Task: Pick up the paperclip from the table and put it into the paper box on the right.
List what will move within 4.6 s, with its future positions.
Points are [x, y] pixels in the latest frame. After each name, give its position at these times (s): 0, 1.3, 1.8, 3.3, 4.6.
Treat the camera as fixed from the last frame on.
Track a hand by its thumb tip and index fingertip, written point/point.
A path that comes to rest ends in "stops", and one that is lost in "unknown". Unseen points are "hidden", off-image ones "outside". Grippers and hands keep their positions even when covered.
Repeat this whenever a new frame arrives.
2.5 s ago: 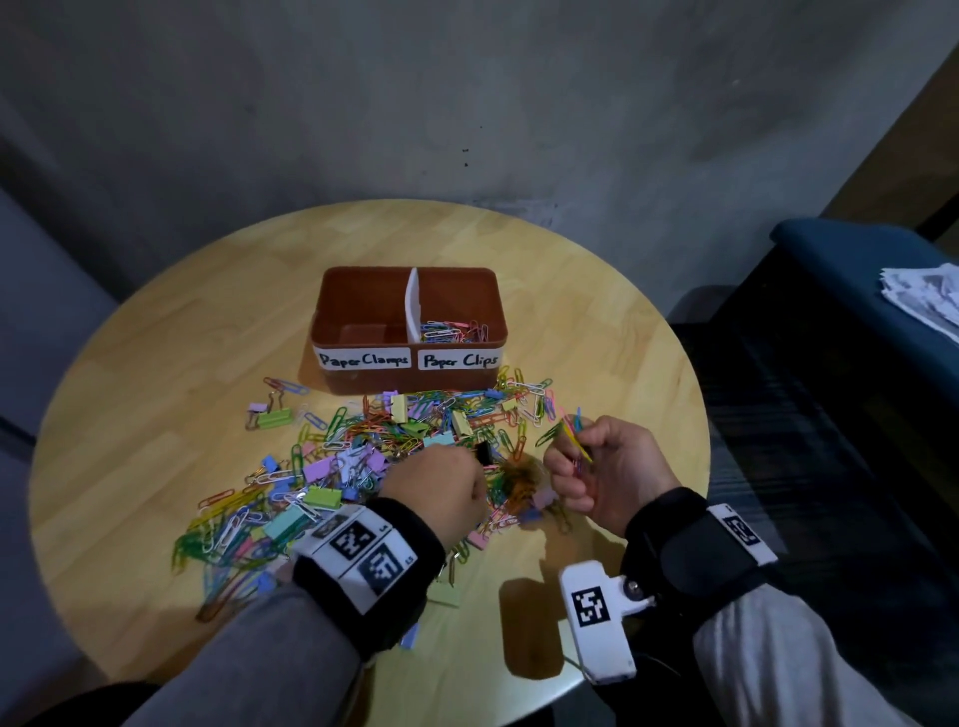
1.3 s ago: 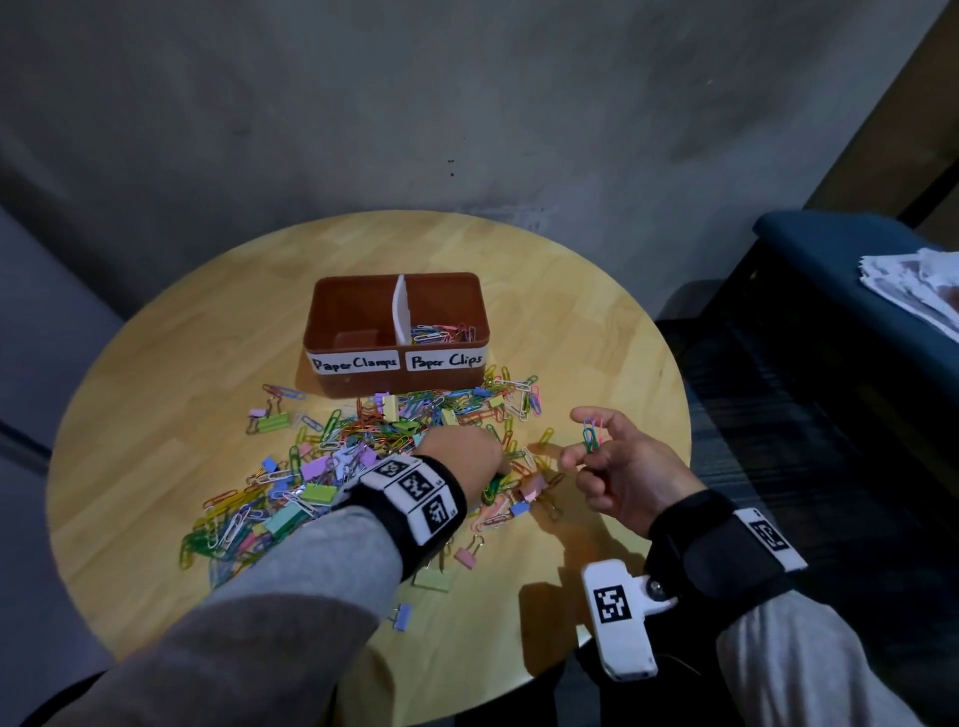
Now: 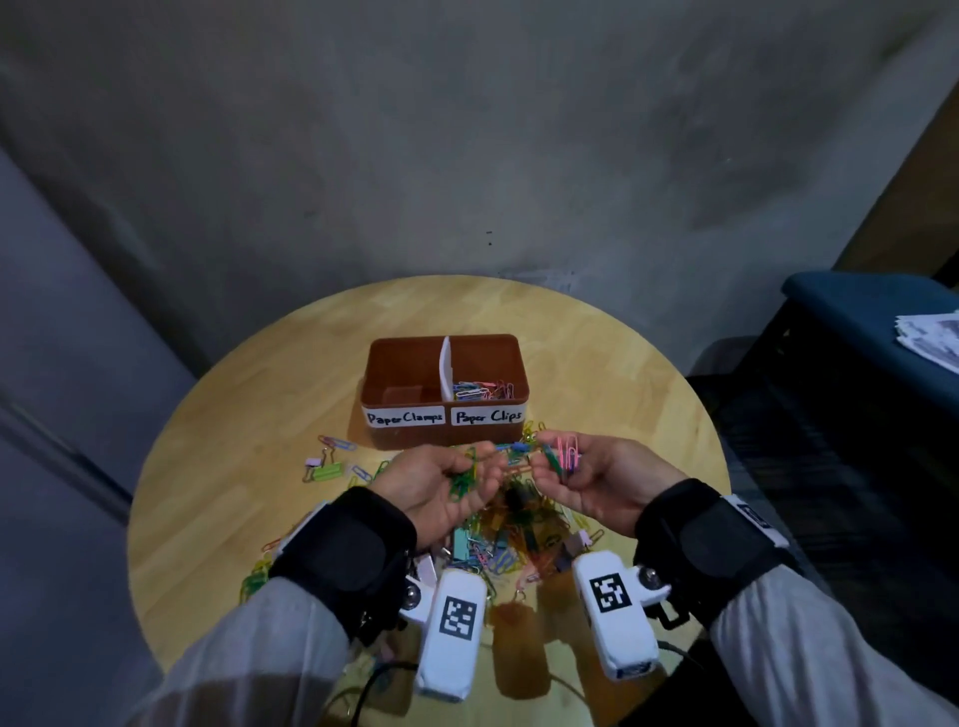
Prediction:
bunch of colored paperclips: [563, 457] hidden hidden hidden [581, 513]
left hand: [472, 460]/[497, 449] [500, 491]/[510, 495] [488, 542]/[513, 551] [529, 506]/[524, 512] [530, 561]/[531, 563]
right hand: [571, 486]/[531, 437] [575, 525]/[576, 502] [570, 531]/[572, 524] [580, 544]/[566, 518] [576, 521]/[578, 513]

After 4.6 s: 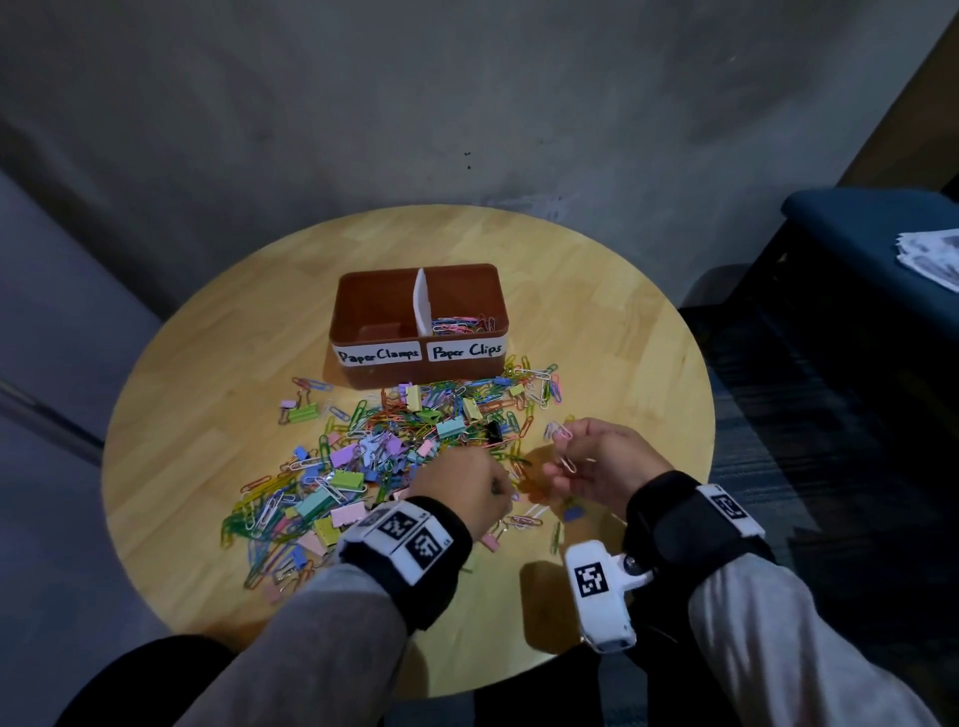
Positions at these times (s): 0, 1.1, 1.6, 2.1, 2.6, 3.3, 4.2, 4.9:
bunch of colored paperclips: [560, 442] hidden hidden [593, 500] hidden hidden [597, 488] [599, 493]
left hand: [510, 491]/[511, 493] [530, 502]/[520, 502] [516, 504]/[512, 514] [460, 440]/[467, 459] [489, 455]/[515, 476] [475, 535]/[482, 542] [485, 489]/[466, 480] [407, 548]/[404, 552]
right hand: [555, 451]/[557, 442] [571, 550]/[562, 551] [565, 548]/[564, 538] [595, 493]/[596, 476] [549, 477]/[541, 486] [521, 487]/[527, 486] [593, 487]/[604, 479] [616, 496]/[598, 482]

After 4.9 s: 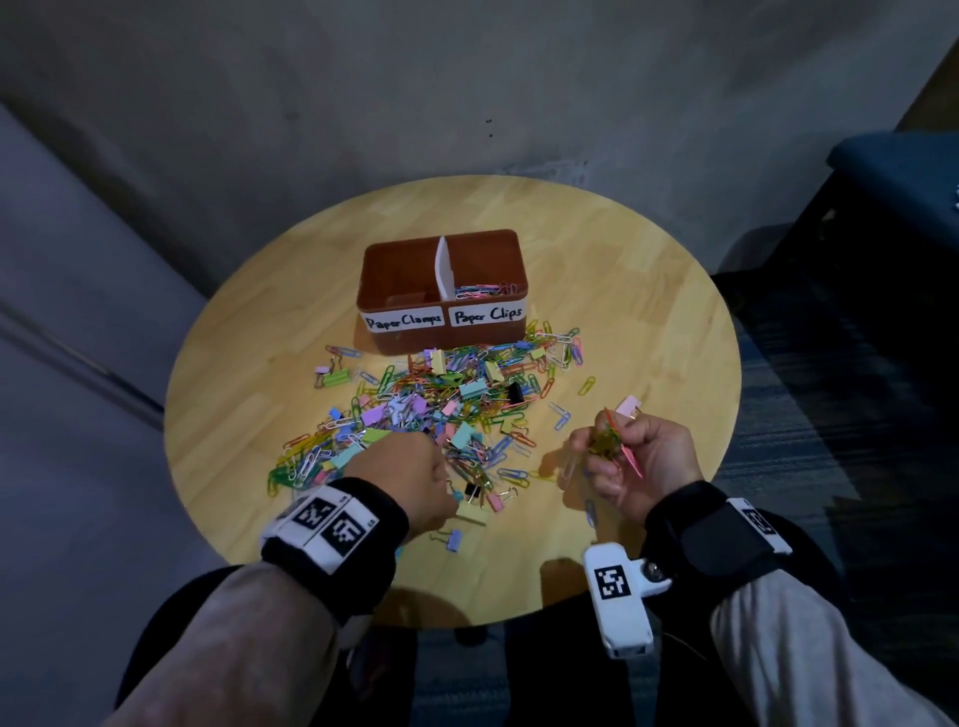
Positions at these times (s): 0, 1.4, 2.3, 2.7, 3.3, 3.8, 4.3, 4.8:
bunch of colored paperclips: [613, 442] [613, 479] [551, 276] [514, 256] hidden hidden hidden hidden
bunch of colored paperclips: hidden hidden [444, 306] [455, 273] hidden hidden hidden hidden
left hand: [433, 496]/[430, 498] [519, 456]/[511, 460] [456, 289]/[459, 291] [448, 219]/[465, 250] [480, 296]/[485, 303] [569, 467]/[550, 463] [565, 463]/[550, 458] [531, 417]/[537, 429]
right hand: [627, 442]/[613, 433] [579, 437]/[571, 434] [524, 244]/[519, 270] [498, 215]/[493, 238] [525, 280]/[521, 274] [593, 496]/[605, 494] [585, 495]/[589, 494] [598, 480]/[591, 482]

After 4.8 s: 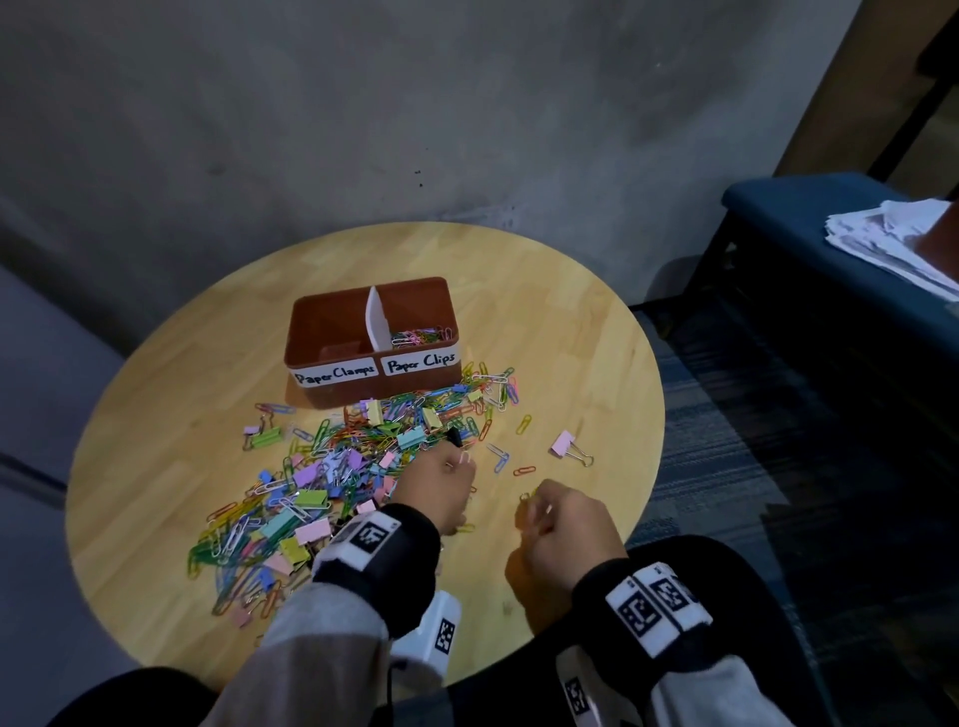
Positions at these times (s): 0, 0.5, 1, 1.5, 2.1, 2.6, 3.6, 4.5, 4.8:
left hand: [467, 462]/[474, 475] [468, 505]/[468, 506] [440, 501]/[444, 503] [457, 521]/[448, 515] [464, 489]/[479, 484] [451, 476]/[460, 471] [421, 451]/[417, 471] [435, 496]/[435, 495] [437, 489]/[434, 496]
right hand: [536, 521]/[529, 525] [571, 518]/[548, 500] [529, 511]/[547, 501] [556, 493]/[562, 490] [538, 486]/[529, 468] [528, 486]/[530, 484] [531, 484]/[525, 483] [524, 454]/[525, 455] [509, 456]/[516, 461]

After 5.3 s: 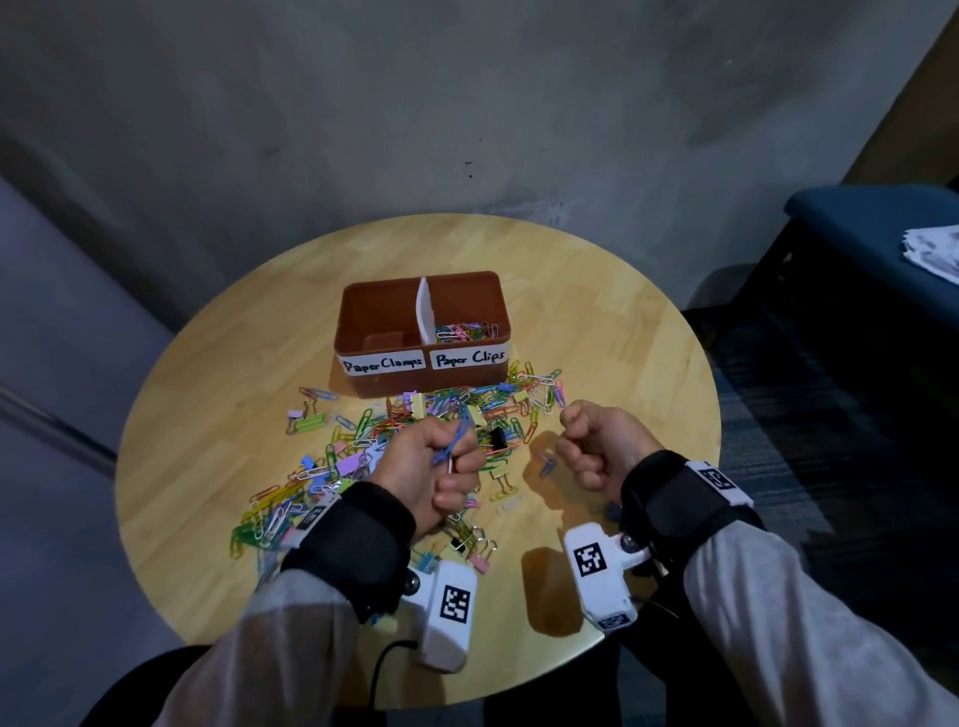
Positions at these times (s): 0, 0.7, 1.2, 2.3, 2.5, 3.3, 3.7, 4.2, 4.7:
bunch of colored paperclips: [451, 445] [445, 453] hidden hidden [461, 370] [457, 327] hidden hidden hidden
left hand: [455, 445]/[455, 447] [461, 414]/[451, 436] [508, 495]/[483, 490] [490, 422]/[490, 451] [463, 355]/[471, 363] [443, 292]/[455, 293] [471, 346]/[489, 356] [486, 413]/[507, 392] [470, 440]/[504, 426]
right hand: [574, 443]/[574, 422] [558, 449]/[551, 445] [550, 464]/[553, 459] [567, 381]/[561, 383] [569, 339]/[547, 326] [505, 309]/[485, 290] [559, 364]/[538, 349] [539, 412]/[515, 389] [543, 438]/[534, 440]

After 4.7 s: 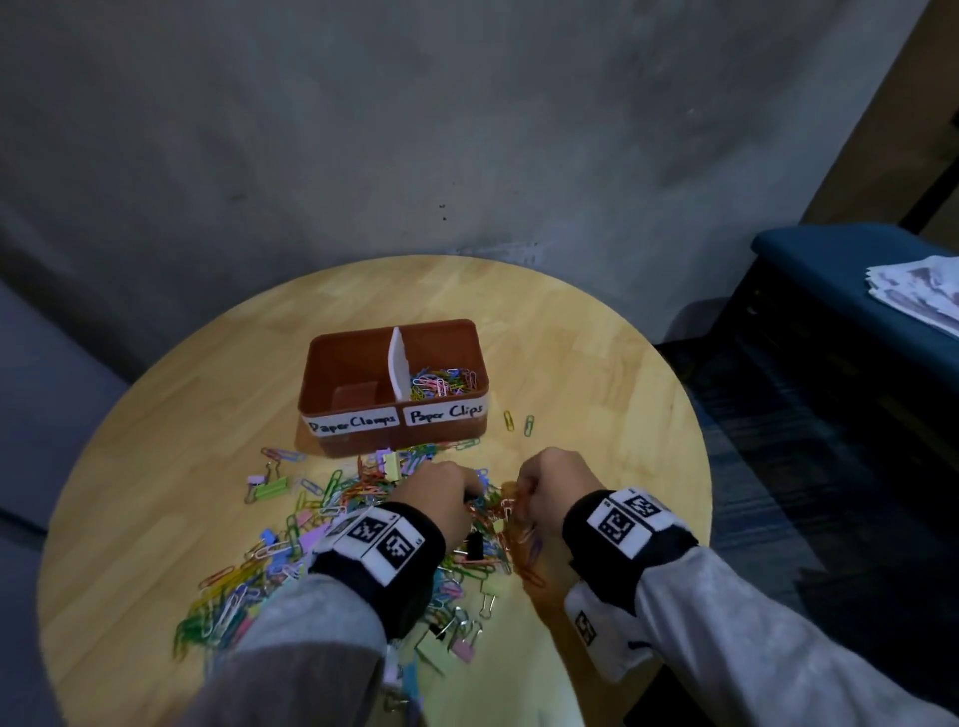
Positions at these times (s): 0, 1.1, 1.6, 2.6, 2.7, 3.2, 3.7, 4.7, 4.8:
bunch of colored paperclips: hidden [654, 555] hidden hidden hidden [606, 538] hidden hidden hidden
left hand: [449, 503]/[485, 484] [557, 522]/[554, 519] [508, 490]/[528, 490] [491, 501]/[500, 512] [497, 483]/[503, 500] [520, 482]/[513, 481] [531, 440]/[548, 460] [540, 452]/[527, 482] [530, 442]/[521, 473]
right hand: [527, 499]/[518, 502] [634, 528]/[624, 524] [552, 518]/[592, 550] [555, 537]/[554, 545] [586, 539]/[579, 547] [603, 557]/[583, 534] [583, 532]/[590, 550] [549, 556]/[554, 558] [546, 544]/[552, 549]

